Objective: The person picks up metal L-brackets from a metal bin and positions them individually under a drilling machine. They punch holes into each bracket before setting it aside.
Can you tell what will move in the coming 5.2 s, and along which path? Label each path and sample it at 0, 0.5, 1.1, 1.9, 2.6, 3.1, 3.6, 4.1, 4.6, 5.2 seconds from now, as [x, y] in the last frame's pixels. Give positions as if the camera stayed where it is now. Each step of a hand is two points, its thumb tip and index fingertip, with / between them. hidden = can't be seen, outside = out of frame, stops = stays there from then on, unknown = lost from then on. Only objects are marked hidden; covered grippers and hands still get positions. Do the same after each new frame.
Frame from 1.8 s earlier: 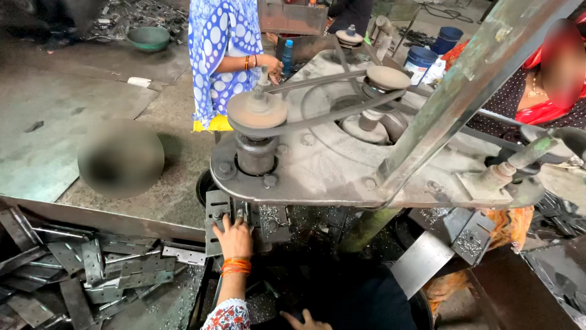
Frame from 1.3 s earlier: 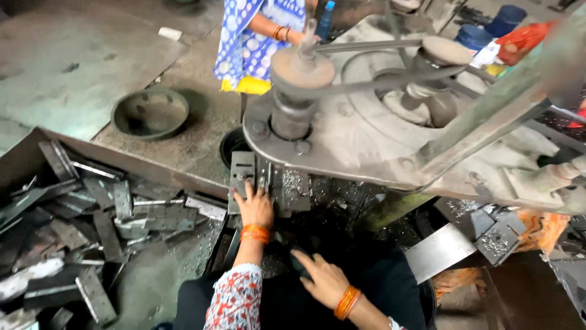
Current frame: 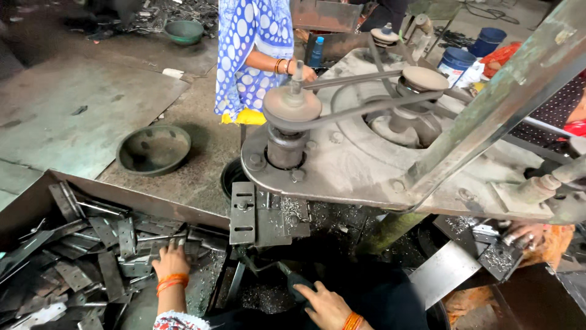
steel hinge bracket: [174, 248] [175, 250] [177, 250] [181, 253] [164, 297] [200, 277] [237, 257] [273, 237] [269, 222] [264, 219]
left hand: [189, 256]/[181, 243] [194, 270]/[185, 251] [176, 252]/[177, 238] [177, 259]/[178, 247] [172, 311]/[165, 283] unknown
right hand: [308, 312]/[296, 284] [309, 313]/[295, 285] [311, 317]/[298, 290] [307, 305]/[294, 278] [305, 315]/[292, 288] [296, 313]/[285, 289] [295, 310]/[284, 290] [299, 316]/[288, 292] [302, 316]/[289, 287] [298, 306]/[288, 275]

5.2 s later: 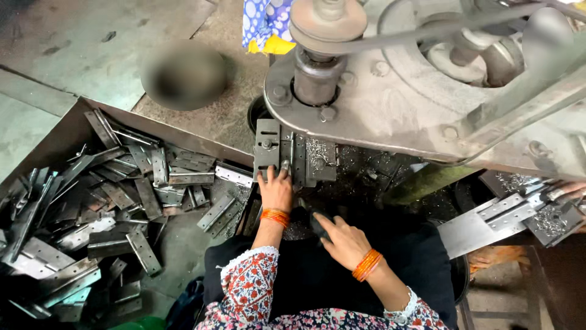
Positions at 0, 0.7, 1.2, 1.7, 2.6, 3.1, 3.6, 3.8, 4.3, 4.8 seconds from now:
steel hinge bracket: [292, 154] [293, 150] [289, 153] [294, 147] [291, 152] [289, 144] [289, 142] [291, 140] stops
bent metal lever with black grip: [315, 220] [318, 229] [319, 225] [322, 223] [321, 227] [325, 229] [324, 225] [322, 233] [325, 222] [322, 220]
left hand: [287, 183]/[287, 178] [285, 175]/[285, 168] [285, 175]/[282, 171] [287, 169]/[287, 161] [288, 163]/[287, 150] [287, 158]/[285, 148] [287, 157]/[286, 147] [291, 153]/[287, 143] [289, 153]/[285, 146] [286, 157]/[285, 150]
right hand: [324, 240]/[316, 211] [338, 265]/[322, 231] [333, 258]/[318, 228] [335, 255]/[319, 227] [335, 255]/[318, 233] [335, 257]/[319, 233] [335, 254]/[317, 229] [337, 260]/[319, 235] [336, 251]/[320, 226] [331, 250]/[317, 225]

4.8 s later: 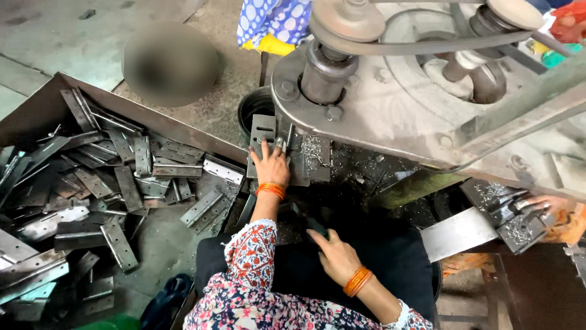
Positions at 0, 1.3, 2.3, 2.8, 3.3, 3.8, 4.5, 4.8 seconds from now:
steel hinge bracket: [289, 141] [289, 177] [310, 179] [290, 166] [285, 160] stops
bent metal lever with black grip: [314, 225] [310, 230] [318, 241] [318, 241] [304, 228] [303, 222] [302, 220] [302, 242]
left hand: [282, 160]/[281, 153] [281, 206]/[280, 194] [280, 180]/[277, 170] [278, 185]/[274, 169] [282, 189]/[280, 177] stops
right hand: [323, 255]/[310, 230] [317, 259]/[308, 235] [330, 189]/[336, 176] [296, 201]/[291, 186] [304, 245]/[306, 219] [303, 249]/[305, 211] [301, 244]/[306, 204] [300, 263]/[305, 226]

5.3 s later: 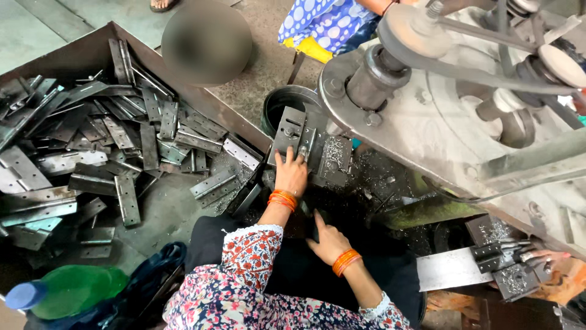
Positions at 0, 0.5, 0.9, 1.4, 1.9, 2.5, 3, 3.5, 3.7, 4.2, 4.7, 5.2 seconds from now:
steel hinge bracket: [310, 146] [312, 140] [312, 135] [313, 131] [312, 120] hidden hidden hidden hidden hidden hidden hidden
steel hinge bracket: [215, 187] [215, 187] [215, 187] [215, 187] [215, 187] [201, 187] [196, 189] [273, 145] [305, 155] [304, 153] [310, 143] [311, 138]
bent metal lever with black grip: [316, 220] [313, 224] [304, 236] [310, 220] [304, 226] [308, 218] [307, 217] [308, 209] [311, 209] [312, 210] [307, 228] [313, 216]
left hand: [303, 169]/[302, 163] [304, 164]/[302, 158] [306, 160]/[305, 155] [306, 161]/[305, 152] [282, 135]/[282, 124] [215, 197]/[209, 179] [199, 196]/[184, 179] [260, 155]/[259, 136] [292, 163]/[295, 152] [303, 178]/[299, 169] [303, 168]/[302, 165] [304, 166]/[301, 164]
right hand: [309, 243]/[318, 209] [307, 252]/[316, 214] [299, 261]/[308, 226] [308, 246]/[315, 210] [302, 258]/[309, 221] [304, 235]/[310, 208] [303, 233]/[308, 206] [306, 227]/[310, 202] [308, 224]/[313, 200] [307, 224]/[313, 199] [303, 258]/[311, 223] [310, 239]/[318, 203]

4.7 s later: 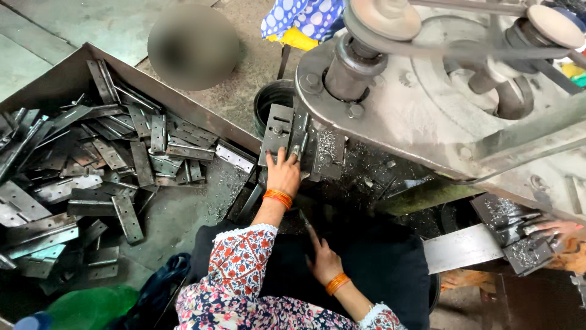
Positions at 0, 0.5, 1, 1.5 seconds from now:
bent metal lever with black grip: [308, 229] [311, 217] [307, 227] [308, 218]
right hand: [306, 259]/[310, 224] [310, 241]/[314, 204] [306, 254]/[309, 219] [308, 246]/[310, 208]

